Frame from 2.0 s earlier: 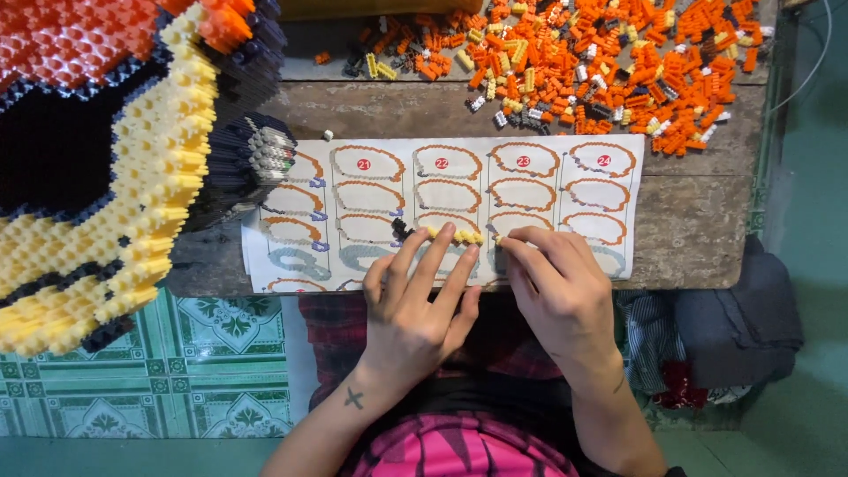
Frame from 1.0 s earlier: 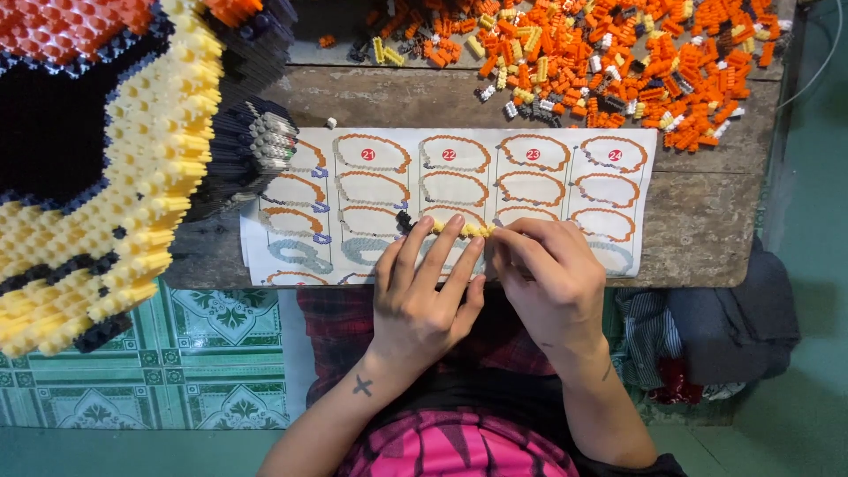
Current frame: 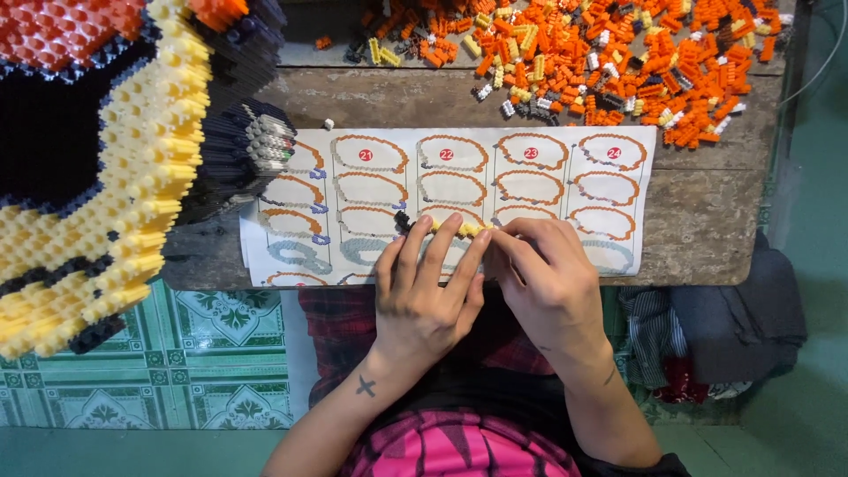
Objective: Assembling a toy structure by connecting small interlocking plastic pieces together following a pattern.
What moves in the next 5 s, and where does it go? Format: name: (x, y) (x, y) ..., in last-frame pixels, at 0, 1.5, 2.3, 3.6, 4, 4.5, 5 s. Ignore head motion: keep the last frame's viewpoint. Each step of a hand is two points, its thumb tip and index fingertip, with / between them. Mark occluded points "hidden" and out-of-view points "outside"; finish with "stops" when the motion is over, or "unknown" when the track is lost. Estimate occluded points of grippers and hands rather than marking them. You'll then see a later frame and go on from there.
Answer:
yellow and black brick strip: (443, 225) (449, 226) (447, 225) (454, 227) (455, 227) (459, 231) (483, 234)
small yellow brick: (488, 229) (489, 232) (486, 232) (503, 232) (504, 234) (505, 235) hidden
left hand: (481, 272)/(488, 229) (485, 275)/(468, 228) (485, 275)/(469, 230) (356, 143)/(353, 84) (357, 147)/(356, 103) (410, 93)/(407, 70) (572, 82)/(562, 98)
right hand: (497, 231)/(489, 234) (503, 233)/(491, 233) (500, 231)/(490, 232) (503, 233)/(513, 254) (503, 232)/(515, 255) (506, 234)/(517, 257) (504, 250)/(517, 250)

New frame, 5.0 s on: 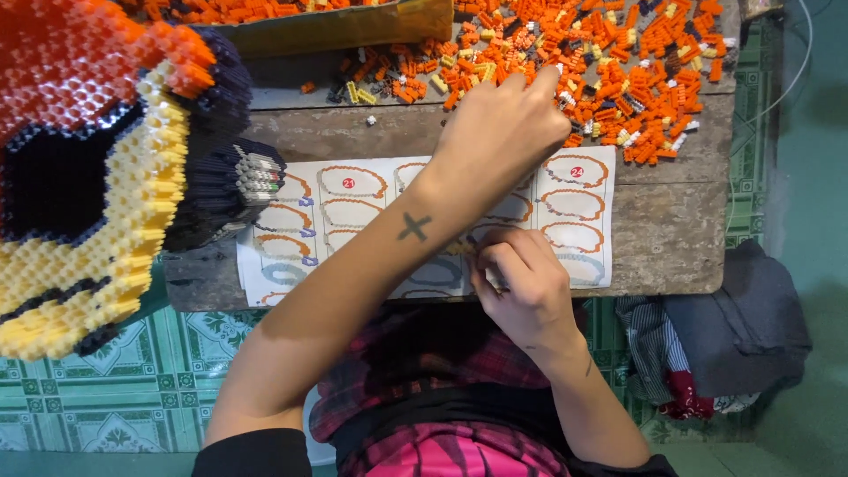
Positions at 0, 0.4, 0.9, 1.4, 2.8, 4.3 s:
yellow and black brick strip: (453, 248) (448, 246) (436, 243) (416, 242) stops
left hand: (527, 110)/(520, 125) (537, 108)/(535, 114) (418, 215)/(426, 200) (436, 320)/(441, 300) (464, 274)/(458, 242) (463, 276)/(457, 244)
right hand: (475, 263)/(483, 262) (474, 260)/(485, 262) (473, 268)/(476, 249) (457, 309)/(457, 297) (479, 245)/(472, 246) (474, 248)/(468, 248)

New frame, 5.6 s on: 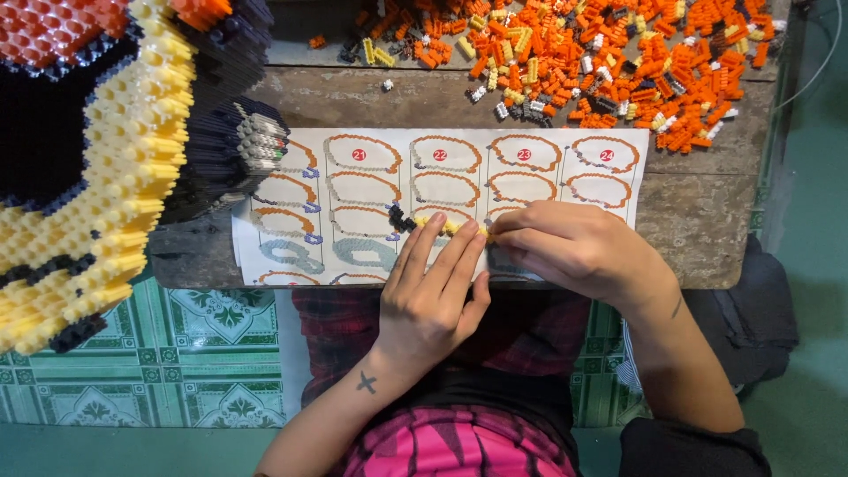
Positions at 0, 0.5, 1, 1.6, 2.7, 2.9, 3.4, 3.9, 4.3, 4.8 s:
right hand: (506, 237)/(501, 241) (503, 237)/(506, 241) (516, 246)/(510, 219) (542, 59)/(538, 44) (537, 233)/(533, 215) (536, 238)/(526, 223) (503, 238)/(503, 239) (502, 236)/(506, 239) (503, 229)/(509, 239) (508, 233)/(510, 240)

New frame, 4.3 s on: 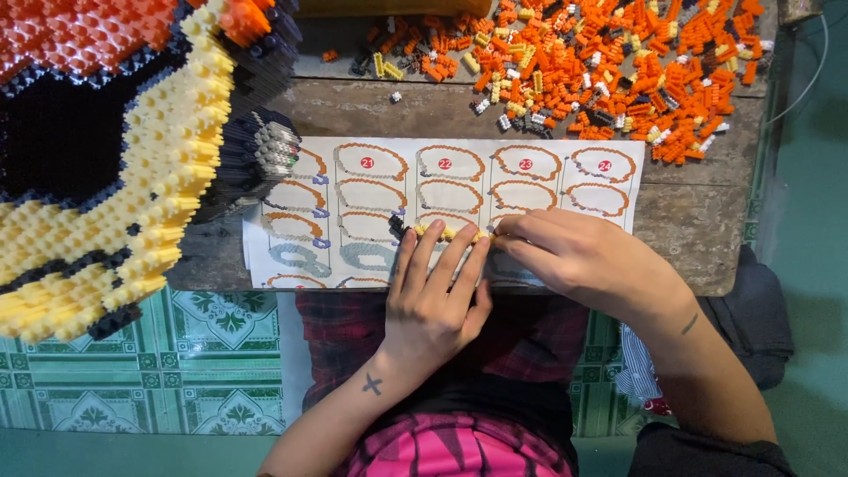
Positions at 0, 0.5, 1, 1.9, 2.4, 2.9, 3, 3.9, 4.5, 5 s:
yellow and black brick strip: (447, 232) (446, 231) (447, 231) (418, 224) stops
left hand: (487, 274)/(488, 236) (487, 272)/(488, 234) (484, 279)/(497, 235) (450, 263)/(460, 247) (453, 258)/(454, 246) (448, 259)/(452, 248) (448, 259)/(452, 247) (461, 251)/(455, 246) (451, 255)/(453, 243) (450, 256)/(452, 243)
right hand: (506, 235)/(511, 244) (510, 239)/(512, 245) (564, 119)/(564, 115) (566, 84)/(562, 78) (554, 175)/(549, 168) (535, 231)/(536, 215) (537, 233)/(534, 212) (498, 239)/(491, 239) (562, 206)/(560, 195) (516, 89)/(518, 87)

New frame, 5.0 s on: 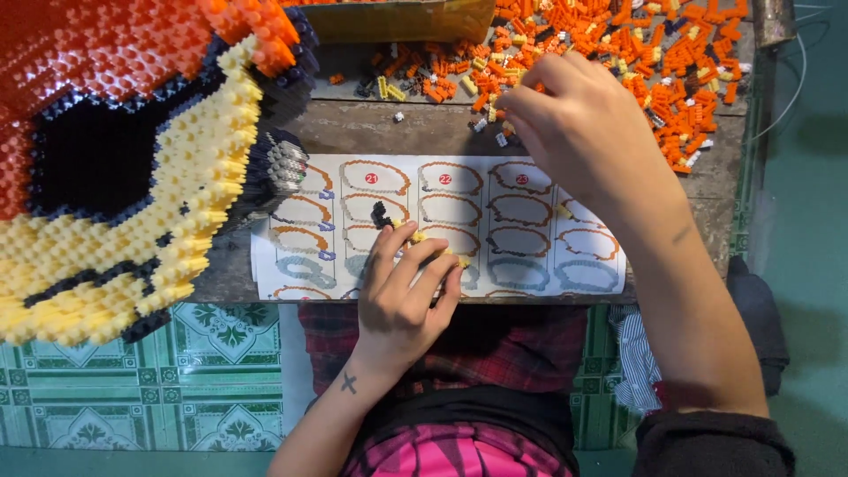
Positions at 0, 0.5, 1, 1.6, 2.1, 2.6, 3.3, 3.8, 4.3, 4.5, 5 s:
right hand: (511, 111)/(512, 110) (505, 104)/(509, 98) (524, 152)/(517, 125) (497, 255)/(494, 255) (480, 263)/(491, 273) (480, 264)/(482, 266) (474, 262)/(481, 267) (477, 266)/(479, 268) stops

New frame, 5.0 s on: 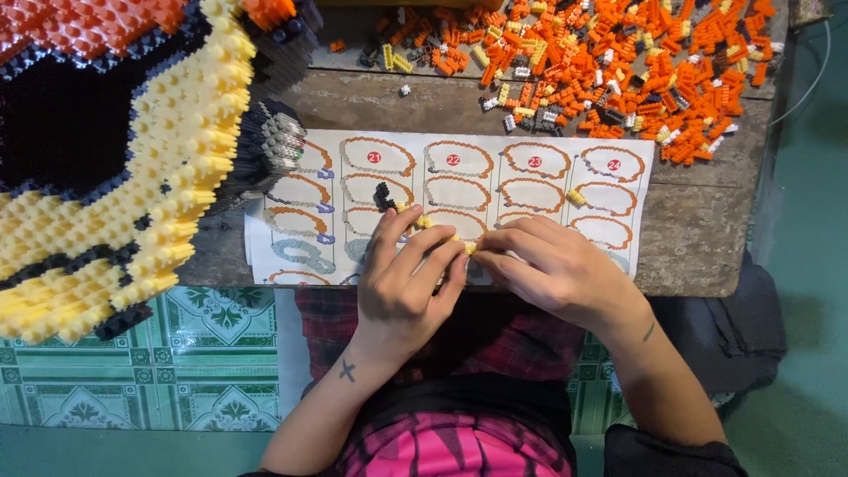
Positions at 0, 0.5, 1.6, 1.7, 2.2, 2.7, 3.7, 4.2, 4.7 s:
small yellow brick: (576, 197) (576, 197) (576, 197) (576, 197) (576, 197) (565, 197) (516, 233) (497, 232) (497, 232)
left hand: (469, 248)/(464, 243) (468, 249)/(464, 244) (466, 247)/(464, 243) (465, 248)/(465, 244) (468, 247)/(463, 242) (462, 255)/(462, 238) (480, 264)/(484, 241) (478, 263)/(488, 238) (476, 262)/(491, 238)
right hand: (482, 253)/(481, 253) (486, 253)/(492, 259) (481, 254)/(488, 255) (482, 256)/(489, 256) (483, 251)/(493, 254) (565, 217)/(566, 190) (533, 225)/(521, 228) (515, 230)/(502, 231) (512, 230)/(501, 232)

